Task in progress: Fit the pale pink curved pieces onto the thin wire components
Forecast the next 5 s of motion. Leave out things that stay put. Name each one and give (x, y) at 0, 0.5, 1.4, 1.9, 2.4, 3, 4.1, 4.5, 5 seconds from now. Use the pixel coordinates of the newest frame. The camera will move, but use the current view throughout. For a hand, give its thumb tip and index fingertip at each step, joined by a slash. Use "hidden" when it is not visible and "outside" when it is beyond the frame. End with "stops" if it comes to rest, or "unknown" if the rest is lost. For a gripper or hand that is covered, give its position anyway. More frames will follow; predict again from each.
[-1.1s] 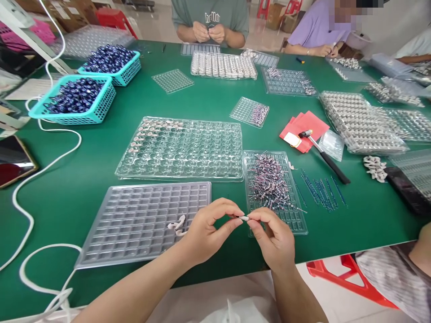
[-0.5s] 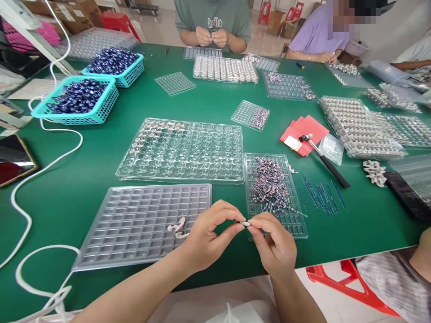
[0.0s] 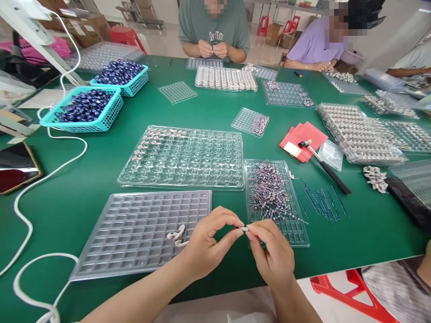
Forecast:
pale pink curved piece: (244, 229) (243, 228) (243, 227) (204, 217) (174, 134) hidden hidden hidden hidden
thin wire component: hidden hidden hidden hidden hidden hidden (270, 209) (261, 226) (240, 227)
left hand: (239, 229)/(244, 230) (243, 228)/(247, 232) (236, 226)/(240, 224) (203, 220)/(206, 219) (177, 134)/(173, 131) (191, 133)/(189, 136) (238, 220)/(244, 222) (233, 215)/(240, 227) (239, 223)/(233, 236)
right hand: (252, 235)/(247, 230) (250, 233)/(245, 227) (252, 231)/(249, 229) (248, 235)/(246, 223) (244, 238)/(242, 230) (245, 237)/(240, 232) (277, 213)/(275, 217) (271, 228)/(268, 231) (247, 232)/(240, 227)

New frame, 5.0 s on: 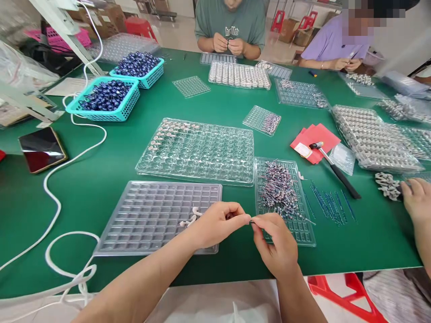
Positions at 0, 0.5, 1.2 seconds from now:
right hand: (257, 227)/(252, 221) (257, 225)/(253, 222) (263, 230)/(259, 229)

